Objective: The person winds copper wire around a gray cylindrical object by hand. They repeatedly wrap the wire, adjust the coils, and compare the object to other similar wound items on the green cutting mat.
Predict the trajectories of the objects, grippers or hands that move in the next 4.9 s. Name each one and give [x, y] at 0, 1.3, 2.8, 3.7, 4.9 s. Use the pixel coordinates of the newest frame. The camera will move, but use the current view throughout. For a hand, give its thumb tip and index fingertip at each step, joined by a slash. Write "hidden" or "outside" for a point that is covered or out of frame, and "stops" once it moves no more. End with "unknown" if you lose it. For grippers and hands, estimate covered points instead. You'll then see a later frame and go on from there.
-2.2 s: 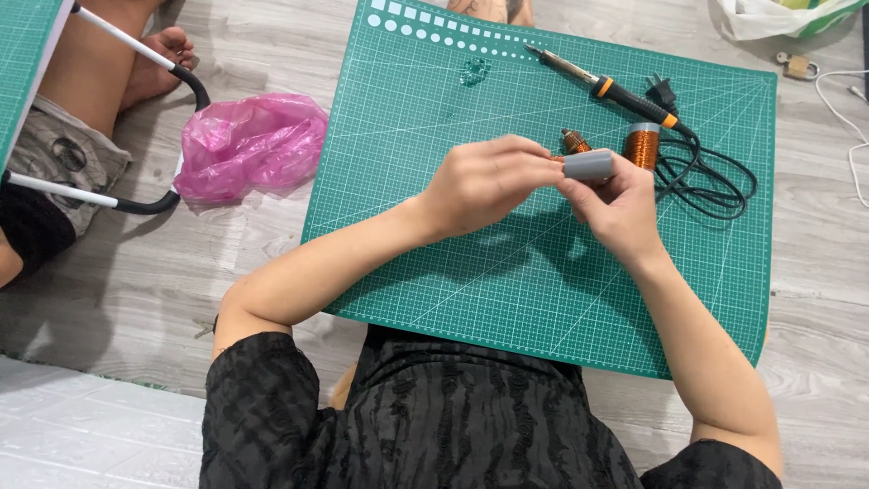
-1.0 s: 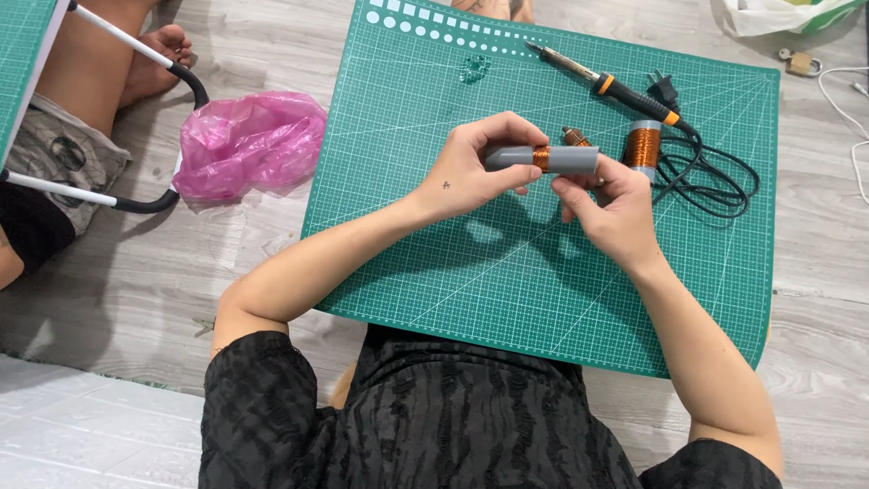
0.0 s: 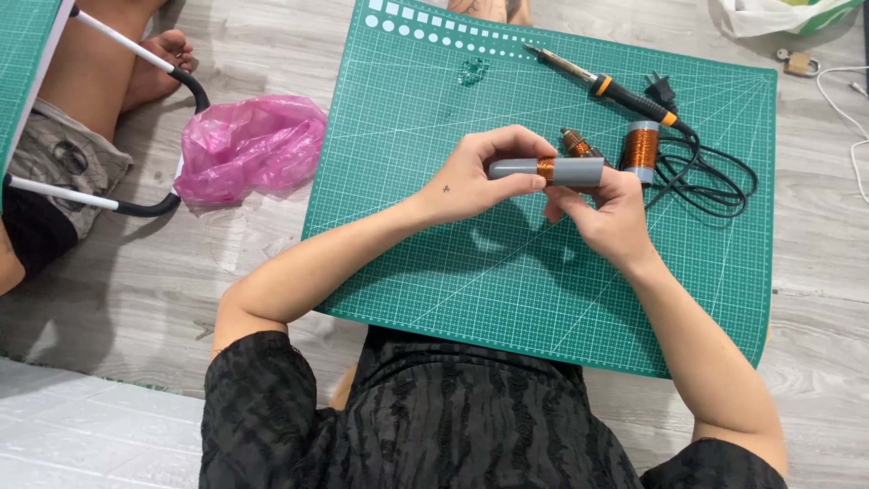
gray tube with narrow copper coil: [545, 171] [537, 172] [538, 201] [530, 164] [542, 160]
brown motor armature with copper windings: [580, 147] [580, 147] [580, 147] [580, 147] [581, 200]
left hand: [540, 180]/[552, 154] [534, 180]/[552, 160] [528, 201]/[551, 191] [524, 171]/[537, 156] [540, 162]/[557, 147]
right hand: [549, 186]/[542, 193] [563, 184]/[548, 176] [552, 178]/[552, 179] [552, 178]/[543, 170] [549, 185]/[546, 180]

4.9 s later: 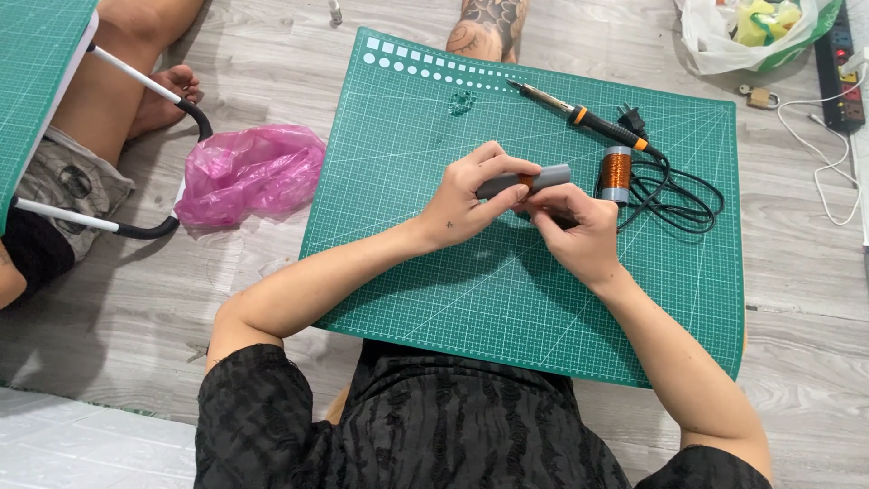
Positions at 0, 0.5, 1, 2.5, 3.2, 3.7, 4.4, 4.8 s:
gray tube with narrow copper coil: [524, 181] [523, 173] [523, 177] [452, 115] [498, 142] [517, 189] [517, 182] [522, 225]
brown motor armature with copper windings: [557, 213] [558, 218] [557, 217] [555, 193] [548, 184] stops
left hand: [523, 182]/[538, 168] [525, 177]/[537, 158] [523, 178]/[536, 158] [438, 99]/[459, 109] [497, 139]/[508, 140] [524, 196]/[527, 178] [520, 184]/[533, 165] [526, 219]/[540, 220]
right hand: [533, 204]/[529, 199] [530, 200]/[530, 185] [533, 202]/[527, 190] [535, 198]/[541, 171] [511, 217]/[537, 157] [515, 224]/[523, 181] [522, 214]/[514, 219] [539, 197]/[536, 198]

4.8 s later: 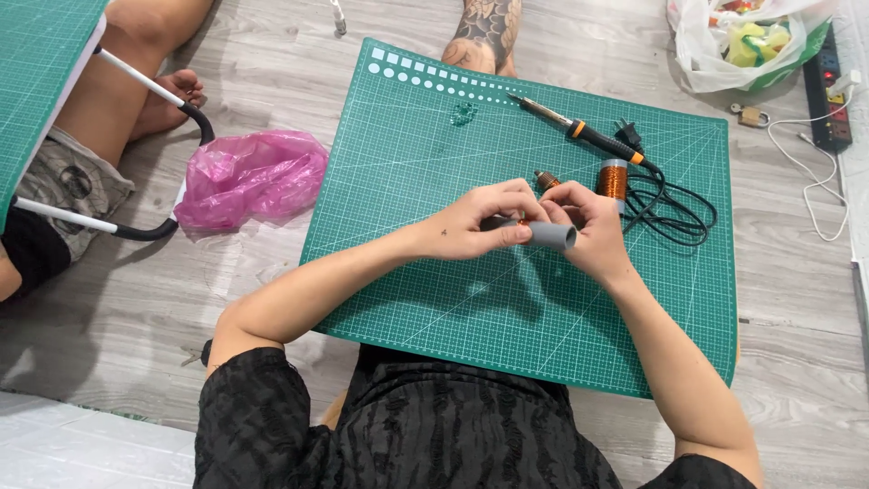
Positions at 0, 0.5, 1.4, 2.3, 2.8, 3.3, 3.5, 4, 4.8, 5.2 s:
gray tube with narrow copper coil: [527, 231] [524, 249] [522, 195] [529, 228] [515, 203] [527, 196] [527, 201] [511, 236] [514, 192] [500, 167]
brown motor armature with copper windings: [550, 185] [550, 185] [550, 185] [550, 185] [550, 185] hidden hidden hidden [546, 208] [545, 194]
left hand: [531, 226]/[544, 227] [524, 256]/[537, 214] [529, 199]/[541, 182] [534, 236]/[537, 220] [516, 212]/[525, 200] [534, 206]/[539, 191] [532, 212]/[541, 196] [513, 246]/[522, 225] [507, 195]/[517, 200] [488, 171]/[503, 169]
right hand: [542, 204]/[538, 205] [548, 210]/[547, 209] [535, 213]/[523, 216] [548, 198]/[539, 203] [528, 209]/[532, 210] [535, 207]/[534, 218] [533, 209]/[534, 212] [524, 218]/[529, 218] [524, 216]/[528, 201] [547, 207]/[546, 176]

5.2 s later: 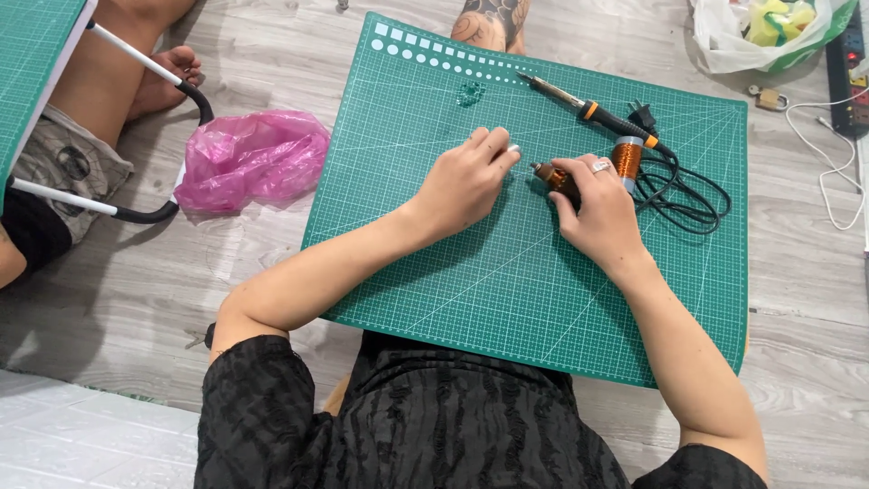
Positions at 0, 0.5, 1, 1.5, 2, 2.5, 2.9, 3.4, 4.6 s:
gray tube with narrow copper coil: [508, 152] [476, 143] [490, 120] [470, 106] [474, 99] [460, 85] [502, 125] [511, 140] [478, 97]
brown motor armature with copper windings: [558, 181] [549, 192] [548, 195] [568, 179] [568, 172] [542, 196] [575, 174] [570, 175] [552, 189]
left hand: [496, 156]/[511, 154] [467, 138]/[475, 130] [501, 135]/[515, 129] [488, 114]/[489, 103] [475, 102]/[479, 87] [450, 78]/[455, 61] [511, 136]/[514, 125] [520, 148]/[525, 141] [476, 96]/[481, 81]
right hand: [556, 194]/[556, 162] [547, 210]/[543, 161] [539, 210]/[538, 173] [554, 192]/[564, 155] [560, 187]/[575, 145] [534, 213]/[532, 174] [562, 185]/[573, 151] [556, 187]/[569, 149] [539, 201]/[546, 167]

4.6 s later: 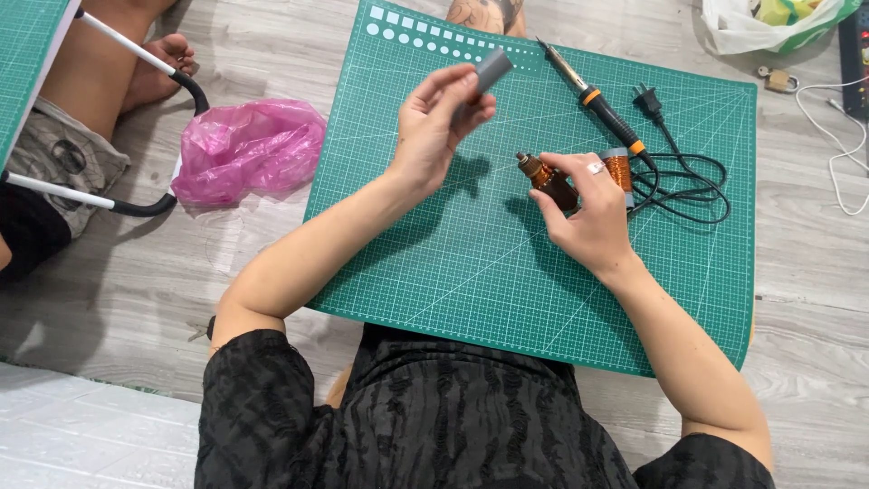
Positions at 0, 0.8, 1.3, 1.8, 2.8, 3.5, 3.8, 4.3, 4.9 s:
gray tube with narrow copper coil: [472, 86] [457, 79] [478, 97] [521, 151] [522, 154] [521, 152] [531, 196] [519, 191] [506, 138]
brown motor armature with copper windings: [549, 181] [571, 174] [574, 174] [575, 167] stops
left hand: [470, 85]/[475, 68] [464, 79]/[464, 65] [490, 104]/[491, 96] [531, 163]/[536, 160] [531, 155]/[545, 144] [524, 152]/[532, 133] [535, 206]/[546, 168] [525, 196]/[545, 163] [515, 139]/[517, 131]
right hand: [537, 193]/[543, 158] [562, 184]/[576, 145] [569, 184]/[581, 151] [534, 199]/[540, 179] [541, 182]/[536, 175] [527, 194]/[520, 189] [547, 177]/[542, 177] [538, 187]/[539, 190] [530, 194]/[510, 194]

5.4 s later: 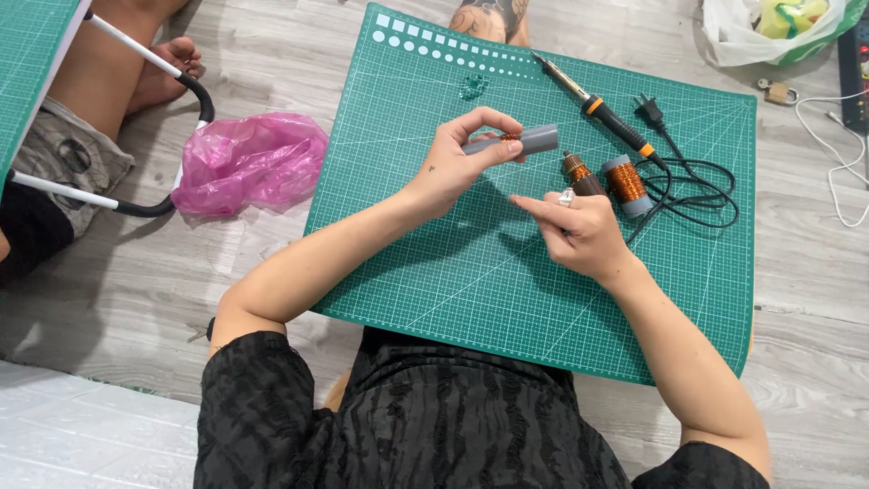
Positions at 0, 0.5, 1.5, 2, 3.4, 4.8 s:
gray tube with narrow copper coil: [512, 143] [534, 187] [524, 171] [526, 163] [518, 193] [536, 217]
left hand: [523, 147]/[522, 127] [535, 190]/[539, 167] [532, 176]/[536, 161] [534, 172]/[541, 150] [527, 202]/[530, 190] [535, 231]/[541, 211]
right hand: [540, 201]/[514, 201] [577, 172]/[551, 155] [548, 196]/[532, 191] [549, 194]/[531, 189] [546, 194]/[551, 202] [549, 191]/[548, 188]

